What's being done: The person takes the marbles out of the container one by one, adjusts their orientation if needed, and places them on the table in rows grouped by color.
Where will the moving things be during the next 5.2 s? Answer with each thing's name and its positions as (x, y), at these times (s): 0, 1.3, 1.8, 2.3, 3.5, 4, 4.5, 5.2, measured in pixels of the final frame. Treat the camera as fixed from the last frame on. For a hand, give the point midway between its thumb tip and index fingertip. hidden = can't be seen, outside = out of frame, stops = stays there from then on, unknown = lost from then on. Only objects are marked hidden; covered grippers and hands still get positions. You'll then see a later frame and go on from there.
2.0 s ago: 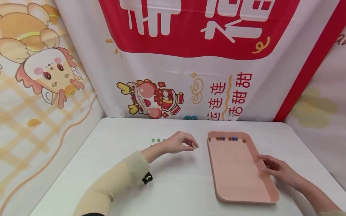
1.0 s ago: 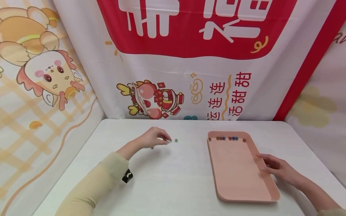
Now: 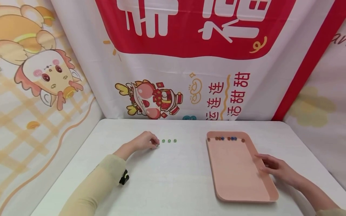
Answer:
left hand: (155, 146) (155, 147) (159, 135) (178, 135) (210, 139) stops

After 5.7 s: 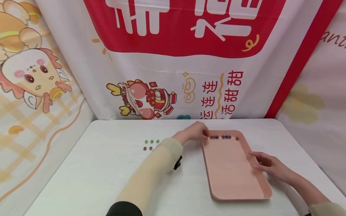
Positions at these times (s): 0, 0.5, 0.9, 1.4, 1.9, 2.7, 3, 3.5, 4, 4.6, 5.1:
brown glass marble: (208, 137) (202, 136) (194, 140) (178, 139) (163, 141) (157, 147) stops
left hand: (206, 138) (200, 137) (192, 140) (176, 139) (161, 140) (156, 147) (156, 147) (157, 148) (157, 141) (174, 135) (192, 133)

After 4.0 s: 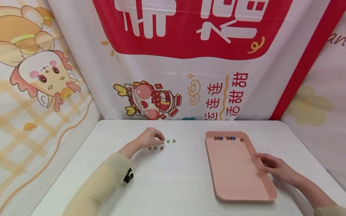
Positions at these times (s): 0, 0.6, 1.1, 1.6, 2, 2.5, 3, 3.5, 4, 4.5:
left hand: (162, 141) (179, 135) (196, 134) (205, 134) (210, 137) (213, 138) (214, 138) (213, 140) (215, 141) (211, 144)

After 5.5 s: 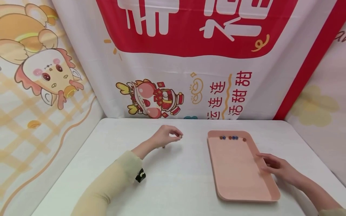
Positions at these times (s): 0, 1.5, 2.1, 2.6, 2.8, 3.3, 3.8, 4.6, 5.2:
brown glass marble: (181, 137) (170, 146) stops
left hand: (179, 137) (168, 147) (169, 147) (170, 140) (175, 137) (197, 136) (212, 133) (221, 139) (218, 140)

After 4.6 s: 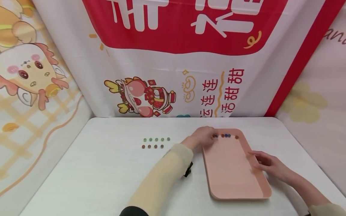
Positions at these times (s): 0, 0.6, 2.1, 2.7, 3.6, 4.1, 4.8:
brown glass marble: (214, 136) (213, 137) (210, 142) (190, 145) (168, 140) (169, 146) (169, 146)
left hand: (214, 138) (210, 139) (208, 142) (189, 146) (166, 140) (166, 146) (167, 146)

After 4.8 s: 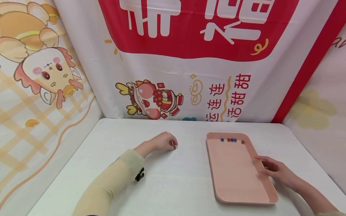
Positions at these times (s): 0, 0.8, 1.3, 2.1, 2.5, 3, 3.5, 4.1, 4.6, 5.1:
reddish-brown glass marble: (229, 140) (229, 140) (229, 140) (229, 140) (229, 140) (228, 141) (229, 140) (230, 142) (216, 144) (203, 144)
left hand: (173, 147) (185, 134) (205, 139) (226, 138) (226, 140) (225, 142) (227, 141) (229, 142) (215, 144) (201, 144)

